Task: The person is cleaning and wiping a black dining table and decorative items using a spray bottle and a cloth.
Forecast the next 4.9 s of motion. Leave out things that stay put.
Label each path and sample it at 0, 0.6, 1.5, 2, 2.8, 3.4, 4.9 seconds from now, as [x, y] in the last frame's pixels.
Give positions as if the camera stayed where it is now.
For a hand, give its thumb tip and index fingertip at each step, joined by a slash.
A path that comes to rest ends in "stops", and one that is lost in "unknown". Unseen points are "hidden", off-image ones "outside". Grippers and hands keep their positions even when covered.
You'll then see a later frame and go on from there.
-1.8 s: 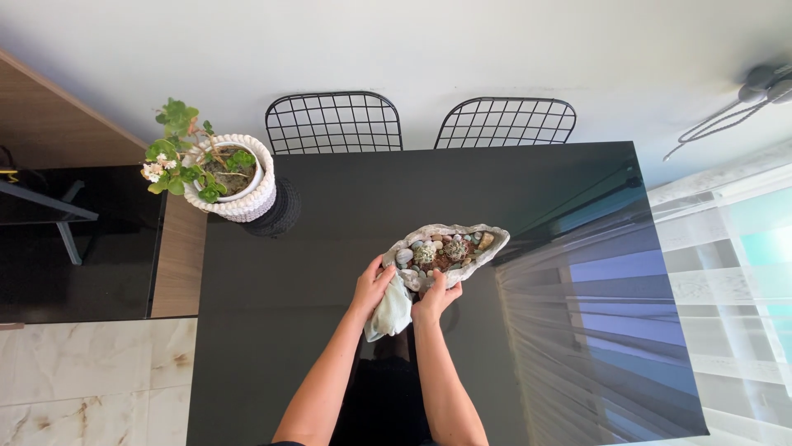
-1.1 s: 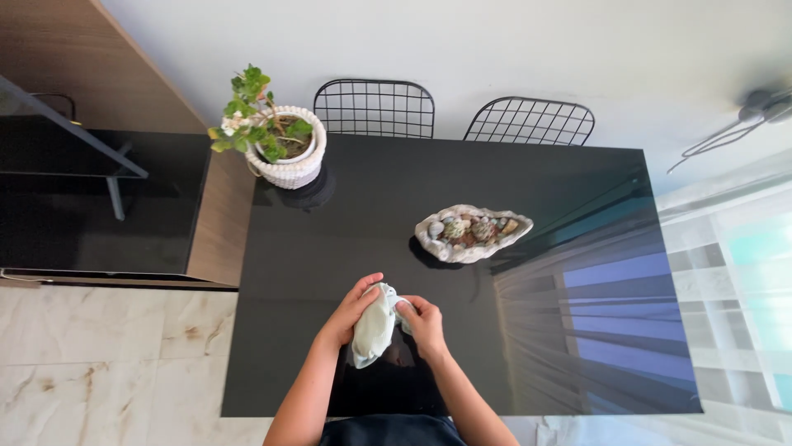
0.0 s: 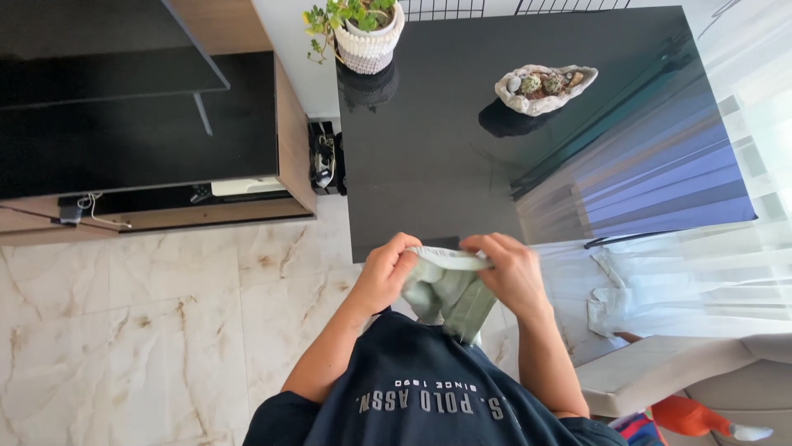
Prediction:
pale green cloth: [447, 290] [462, 291] [413, 307] [356, 364] [355, 366] [378, 315] [475, 237]
left hand: [418, 258]/[418, 250] [394, 304]/[404, 286] [355, 299]/[359, 301] [365, 310]/[368, 302] [368, 332]/[376, 312] [312, 319]/[306, 304] [425, 256]/[434, 237]
right hand: [471, 269]/[464, 245] [574, 264]/[579, 252] [454, 285]/[470, 264] [351, 344]/[348, 320] [362, 323]/[364, 319] [463, 310]/[457, 291] [511, 241]/[527, 229]

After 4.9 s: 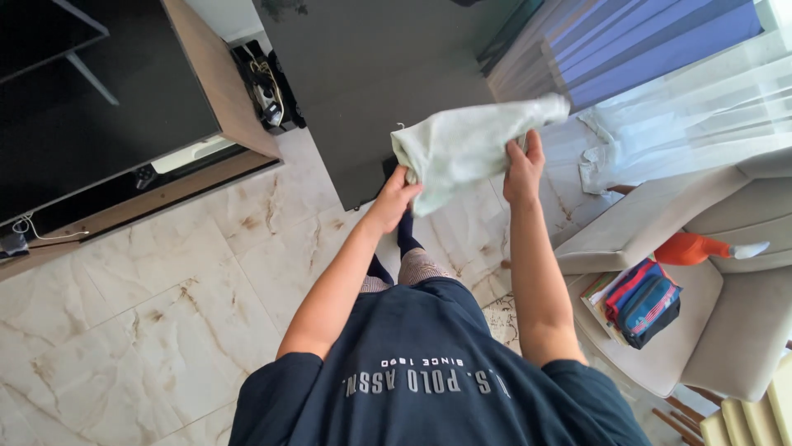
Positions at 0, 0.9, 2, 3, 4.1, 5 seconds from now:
pale green cloth: [470, 145] [521, 71] [337, 127] [315, 23] [251, 8] [252, 28]
left hand: [422, 184]/[425, 159] [342, 132]/[331, 117] [247, 104]/[268, 119] outside outside outside
right hand: [511, 139]/[525, 118] [491, 44]/[526, 24] [342, 113]/[340, 93] outside [221, 17]/[206, 2] [236, 17]/outside

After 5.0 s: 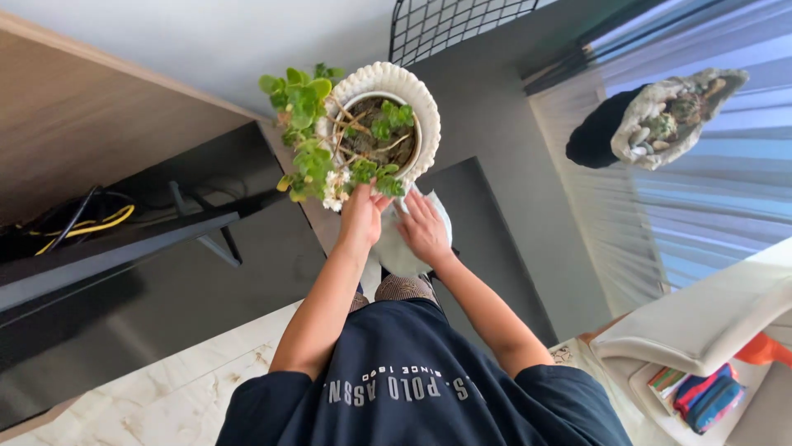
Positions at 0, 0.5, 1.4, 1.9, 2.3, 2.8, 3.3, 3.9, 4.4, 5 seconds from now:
pale green cloth: [412, 235] [528, 254] [493, 291] [588, 301] [587, 215] [675, 206] [611, 273] [559, 151] [546, 29] [506, 74]
oblong stone planter with cacti and pebbles: [671, 118] [671, 118] [671, 118] [671, 118] [671, 118] [672, 129] [656, 167] stops
flowering plant in white woven pot: [379, 130] [415, 104] [418, 120] stops
left hand: [367, 179]/[375, 173] [406, 148]/[410, 146] [434, 288]/[434, 268] [536, 246]/[533, 236] [626, 157]/[596, 133] [632, 157]/[635, 122] [621, 193]/[614, 159] [526, 167]/[513, 140] [528, 116]/[509, 90] [552, 53]/outside
right hand: [394, 223]/[405, 205] [523, 255]/[546, 251] [483, 287]/[491, 287] [593, 300]/[611, 307] [585, 200]/[609, 190] [681, 208]/[700, 209] [608, 268]/[628, 277] [533, 141]/[565, 132] [521, 26]/[541, 1] [515, 55]/[528, 36]

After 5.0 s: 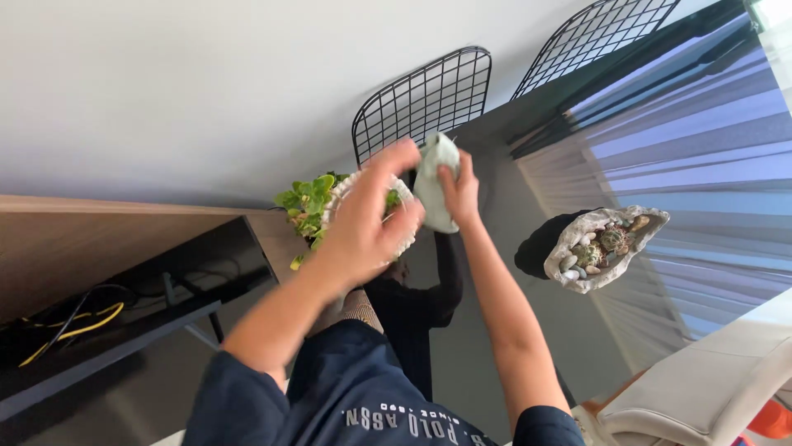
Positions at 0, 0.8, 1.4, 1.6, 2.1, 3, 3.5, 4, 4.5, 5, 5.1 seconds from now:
pale green cloth: [437, 182] [386, 115] [442, 82] [491, 87] [422, 110] [430, 149] [498, 363] outside outside outside outside
left hand: [416, 207]/[408, 152] [360, 155]/[360, 147] [363, 149]/[373, 133] [361, 147]/[367, 125] [375, 110]/[382, 104] [378, 147]/[377, 104] [449, 405]/[440, 364] outside outside outside outside
right hand: [442, 167]/[452, 151] [371, 119]/[356, 110] [458, 78]/[444, 61] [506, 89]/[509, 64] [408, 115]/[430, 104] [441, 158]/[443, 143] [493, 367]/[500, 341] outside outside outside outside

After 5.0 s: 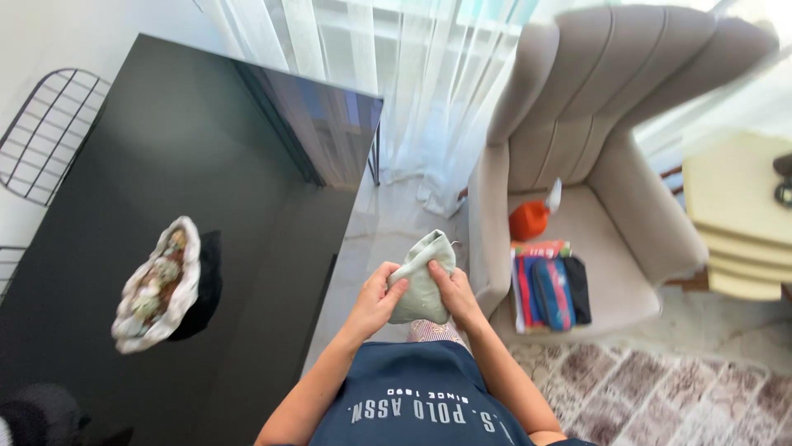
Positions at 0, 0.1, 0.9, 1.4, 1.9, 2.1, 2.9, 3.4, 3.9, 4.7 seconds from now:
pale green cloth: [421, 279] [429, 234] outside outside outside outside [77, 81] outside [9, 108] [52, 78]
left hand: [407, 280]/[405, 275] [415, 233]/[415, 231] outside outside outside outside/[233, 4] [76, 72]/[80, 97] outside [32, 114]/outside [72, 76]/[63, 74]
right hand: [434, 262]/[420, 269] [438, 218]/[426, 228] outside outside outside outside [46, 49]/[50, 62] [75, 73]/[62, 85] [69, 83]/[56, 88] [55, 81]/[37, 86]

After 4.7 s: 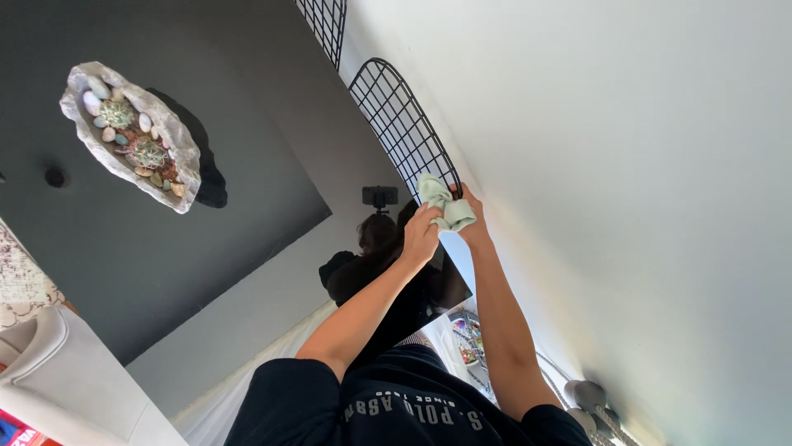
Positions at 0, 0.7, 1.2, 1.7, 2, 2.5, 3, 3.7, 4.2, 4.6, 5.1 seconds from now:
pale green cloth: [445, 204] [371, 340] outside [237, 426] [286, 349] [415, 282] [359, 351] [222, 419] [130, 364] [232, 336] [102, 284]
left hand: [434, 223]/[442, 217] [342, 327]/[353, 298] outside outside/[180, 443] [245, 404]/[242, 389] [367, 329]/[368, 318] [288, 394]/[289, 383] outside [83, 439]/[77, 431] [69, 362]/[65, 351] outside
right hand: [439, 205]/[448, 185] [382, 320]/[371, 301] [259, 438]/[263, 430] outside/[193, 431] [266, 365]/[250, 343] [412, 255]/[434, 237] [339, 339]/[363, 323] [203, 426]/[204, 400] [98, 371]/[79, 356] [212, 310]/[232, 299] [79, 289]/[72, 264]

